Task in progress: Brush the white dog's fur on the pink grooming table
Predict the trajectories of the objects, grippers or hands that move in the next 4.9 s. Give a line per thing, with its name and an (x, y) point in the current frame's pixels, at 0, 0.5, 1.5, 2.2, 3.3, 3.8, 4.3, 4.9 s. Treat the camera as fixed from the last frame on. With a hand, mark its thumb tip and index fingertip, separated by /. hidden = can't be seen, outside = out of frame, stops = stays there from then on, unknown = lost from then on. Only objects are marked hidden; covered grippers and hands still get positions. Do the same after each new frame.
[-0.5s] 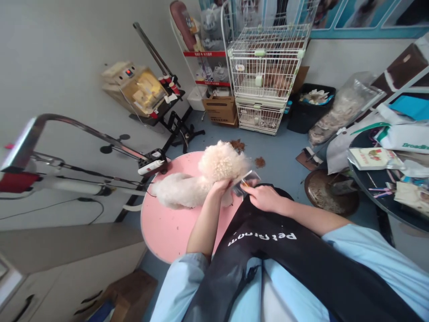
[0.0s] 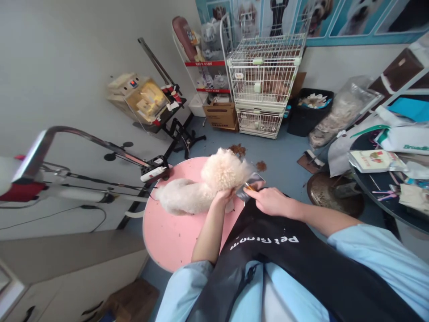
orange-handled slicker brush: (250, 188) (250, 187) (258, 214) (256, 200) (255, 187) (258, 185) (271, 172) (267, 170)
right hand: (259, 199)/(245, 189) (259, 205)/(245, 193) (263, 218)/(247, 207) (256, 213)/(248, 202) (254, 182)/(255, 182) (257, 178)/(261, 180) (265, 172)/(266, 175) (262, 168)/(264, 172)

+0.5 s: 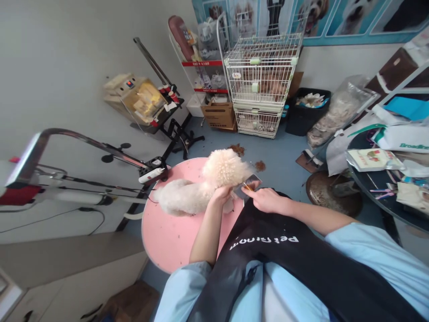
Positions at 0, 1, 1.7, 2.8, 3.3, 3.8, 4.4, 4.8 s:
orange-handled slicker brush: (249, 188) (257, 214) (255, 200) (254, 187) (257, 185) (270, 173) (266, 171) (258, 167)
right hand: (259, 205)/(244, 194) (262, 219)/(246, 208) (256, 214)/(247, 203) (253, 183)/(254, 183) (257, 178)/(260, 180) (264, 172)/(265, 175) (260, 169)/(263, 172) (260, 161)/(264, 163)

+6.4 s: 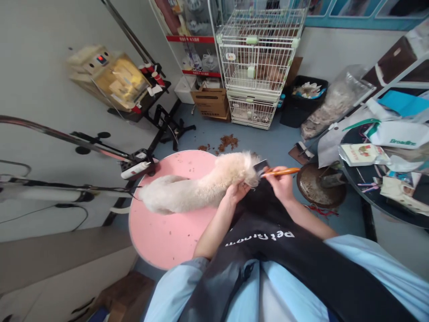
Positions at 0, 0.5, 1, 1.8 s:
right hand: (263, 173)/(271, 172) (264, 175)/(270, 176) (258, 179)/(263, 179) (267, 174)/(271, 175)

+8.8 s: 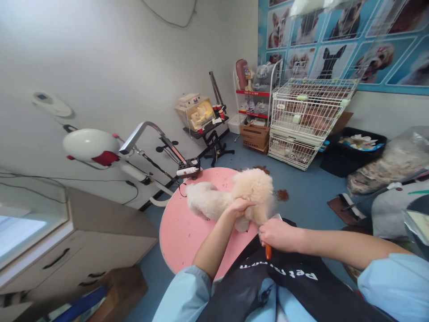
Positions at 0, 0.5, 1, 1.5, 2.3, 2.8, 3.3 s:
orange-handled slicker brush: (269, 240) (279, 236) (287, 233) (273, 229) (267, 226) (258, 209) (248, 191)
small white dog: (229, 199) (228, 206) (228, 205) (228, 207) (228, 210) (219, 204) (220, 207)
left hand: (260, 199)/(256, 199) (256, 215)/(255, 219) (258, 229)/(259, 227) (250, 232)/(252, 233) (249, 228)/(248, 231) (248, 230)/(230, 232) (247, 230)/(232, 225)

